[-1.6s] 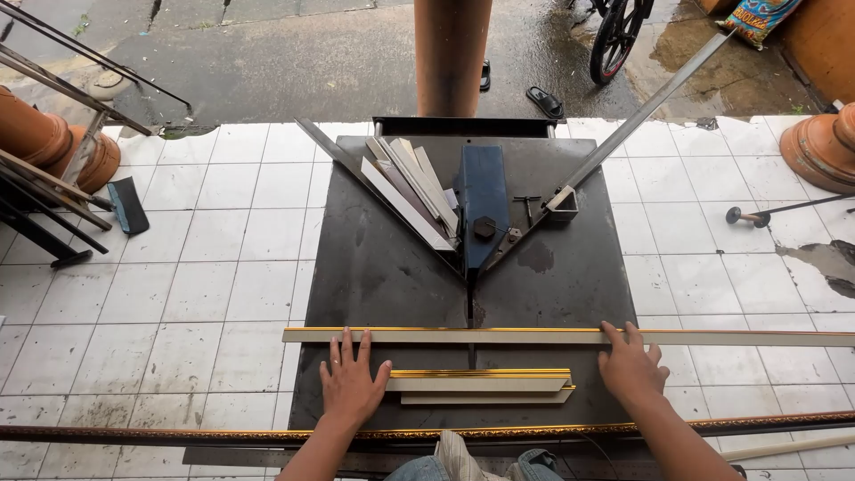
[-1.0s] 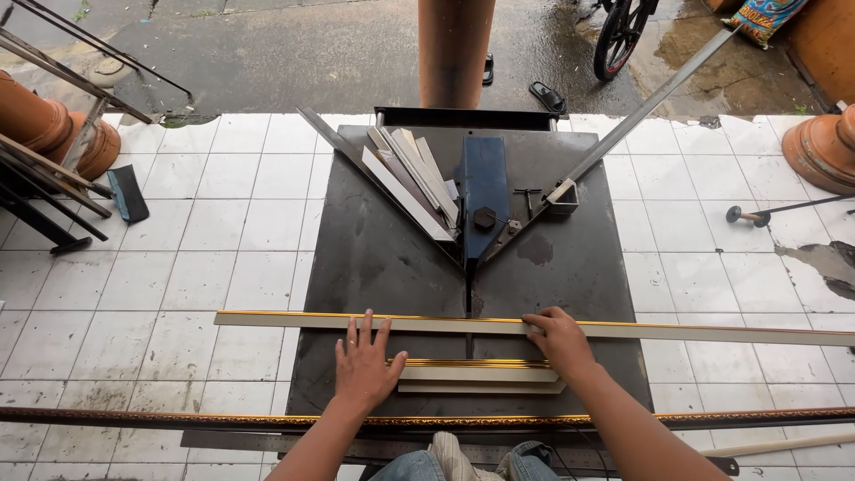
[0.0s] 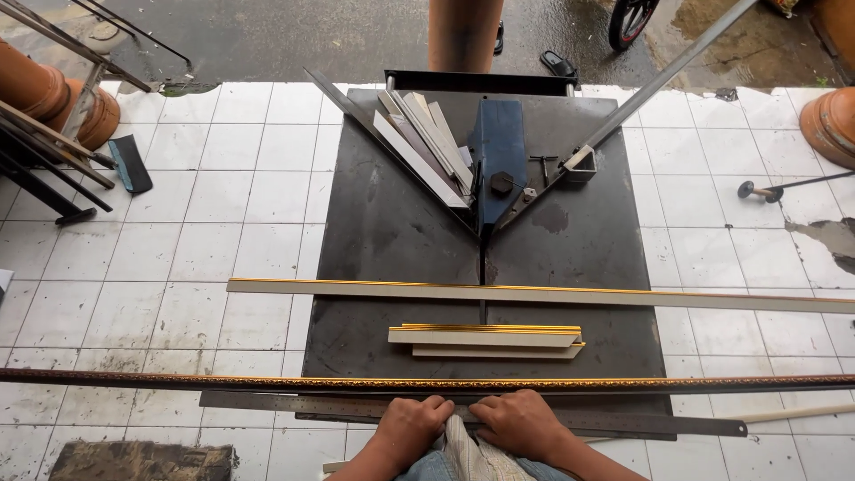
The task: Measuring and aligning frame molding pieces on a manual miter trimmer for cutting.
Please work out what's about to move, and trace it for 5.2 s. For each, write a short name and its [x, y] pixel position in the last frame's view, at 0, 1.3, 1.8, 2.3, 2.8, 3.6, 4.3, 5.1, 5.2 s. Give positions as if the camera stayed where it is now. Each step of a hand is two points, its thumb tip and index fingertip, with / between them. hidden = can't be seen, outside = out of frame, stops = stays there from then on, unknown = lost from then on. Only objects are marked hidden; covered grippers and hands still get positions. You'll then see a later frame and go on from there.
long white molding strip with gold edge: [540, 295] [540, 295] [540, 295] [540, 295] [540, 295] [525, 287] [536, 286] [549, 287] [550, 286]
long steel ruler: [474, 414] [553, 314] [530, 296] [553, 288] [539, 287] [527, 290] [532, 288] [541, 289] [540, 289]
left hand: [441, 418]/[442, 413] [399, 322]/[399, 310] [370, 302]/[375, 290] [403, 295]/[412, 278] [383, 291]/[387, 276] [352, 293]/[358, 277] [360, 298]/[367, 281] [375, 300]/[380, 288] [374, 300]/[379, 287]
right hand: [479, 430]/[478, 414] [569, 320]/[549, 310] [539, 304]/[527, 288] [569, 300]/[557, 279] [553, 299]/[544, 280] [540, 300]/[531, 284] [546, 298]/[537, 281] [559, 300]/[551, 283] [557, 301]/[549, 284]

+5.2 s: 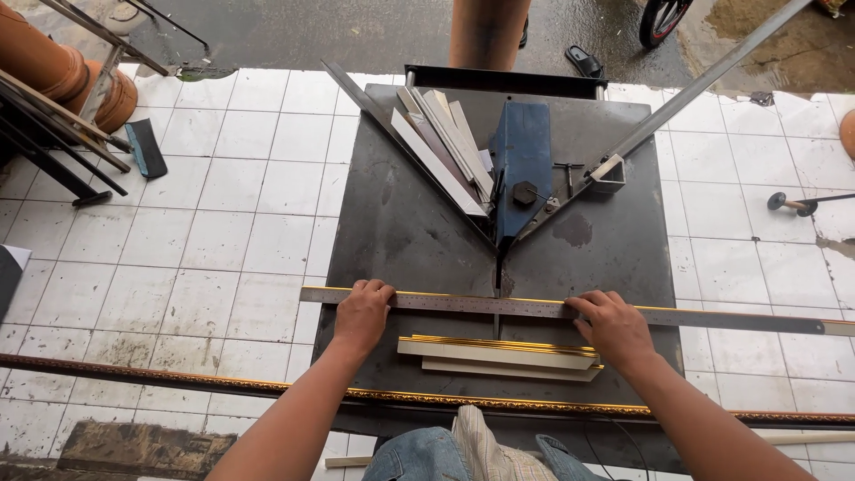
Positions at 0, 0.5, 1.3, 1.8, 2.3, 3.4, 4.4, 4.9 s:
left hand: [384, 309]/[390, 297] [414, 318]/[413, 296] [449, 334]/[440, 299] [445, 340]/[439, 302] [445, 340]/[439, 299] [444, 334]/[439, 298] [462, 330]/[457, 299] [476, 324]/[475, 300]

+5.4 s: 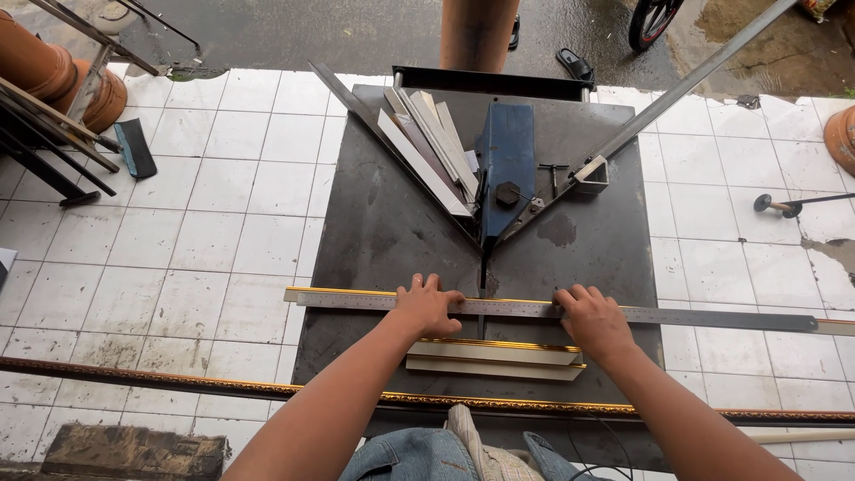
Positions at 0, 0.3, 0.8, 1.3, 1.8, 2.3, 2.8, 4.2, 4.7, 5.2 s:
long white molding strip with gold edge: [561, 307] [561, 307] [567, 311] [569, 313] [569, 310] [562, 294] [554, 268] stops
long steel ruler: [554, 311] [557, 317] [557, 353] [497, 382] [493, 374] [493, 374] [493, 374] [493, 374] [496, 382] [477, 347]
left hand: [452, 322]/[459, 302] [452, 325]/[458, 301] [457, 322]/[460, 302] [456, 320]/[461, 303] [460, 311]/[461, 302] [466, 280]/[466, 271] [471, 259]/[469, 253] [429, 277]/[439, 257] [441, 380]/[459, 370] [456, 359]/[456, 344]
right hand: [567, 321]/[562, 303] [563, 330]/[557, 302] [541, 358]/[522, 341] [492, 388]/[489, 378] [502, 316]/[497, 297] [526, 289]/[521, 275] [527, 267]/[523, 253] [530, 272]/[530, 260] stops

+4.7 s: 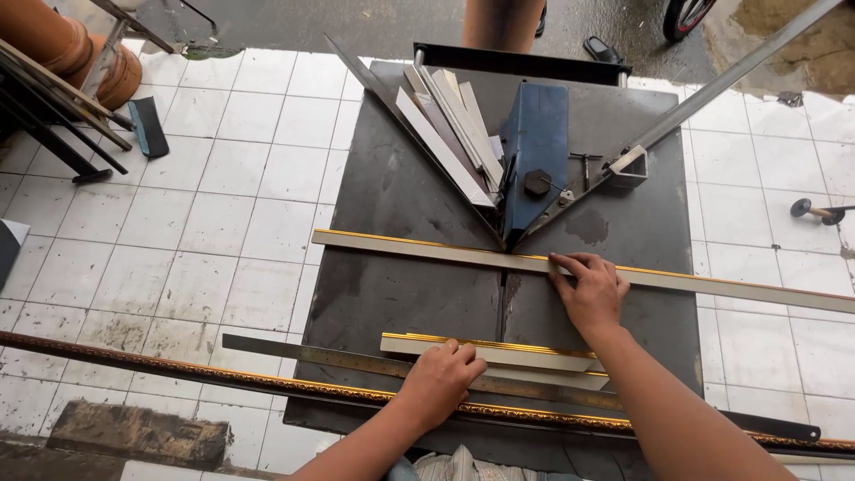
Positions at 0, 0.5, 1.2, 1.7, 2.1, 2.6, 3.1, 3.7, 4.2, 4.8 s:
long steel ruler: [510, 387] [492, 349] [521, 279] [524, 281] [536, 294] [563, 277] [565, 273] [563, 270] [566, 270] [574, 270]
left hand: [451, 382]/[471, 373] [469, 361]/[469, 345] [486, 283]/[493, 266] [463, 287]/[454, 257] [471, 286]/[455, 256] [460, 284]/[452, 256] [438, 270]/[446, 253] [433, 268]/[438, 254] [433, 267]/[440, 250] [434, 264]/[438, 247]
right hand: [552, 271]/[551, 261] [552, 270]/[552, 259] [554, 264]/[552, 259] [536, 296]/[533, 279] [531, 298]/[538, 285] [558, 275]/[559, 263] [567, 283]/[565, 264] [570, 281]/[566, 264] [580, 283]/[575, 264] [591, 281]/[584, 260]

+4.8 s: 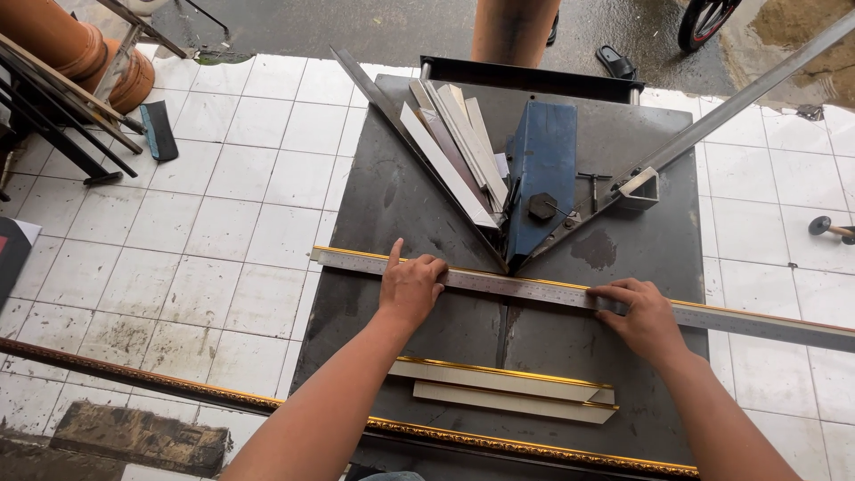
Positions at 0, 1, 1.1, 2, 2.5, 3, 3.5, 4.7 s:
left hand: [437, 288]/[442, 271] [434, 288]/[442, 272] [434, 287]/[442, 271] [453, 305]/[459, 273] [460, 321]/[469, 275] [464, 327]/[473, 277] [471, 325]/[478, 277] [465, 319]/[477, 274]

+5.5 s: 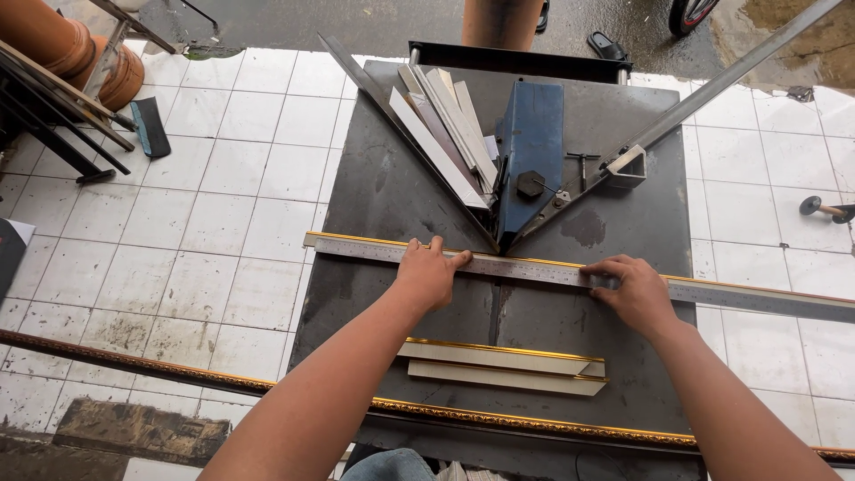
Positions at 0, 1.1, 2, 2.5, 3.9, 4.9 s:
long steel ruler: [580, 277] [582, 290] [545, 361] [541, 374] stops
short mitered white and gold molding piece: [486, 357] [486, 357] [471, 373] [471, 373] [482, 360] [482, 360]
left hand: [446, 283]/[468, 253] [450, 274]/[468, 257] [446, 259]/[480, 262] [438, 259]/[474, 258] [460, 257]/[468, 252] [461, 259]/[465, 255]
right hand: [595, 290]/[585, 268] [599, 304]/[586, 279] [560, 377]/[544, 358] [544, 373]/[541, 349] [565, 269]/[561, 255] [565, 272]/[562, 256]

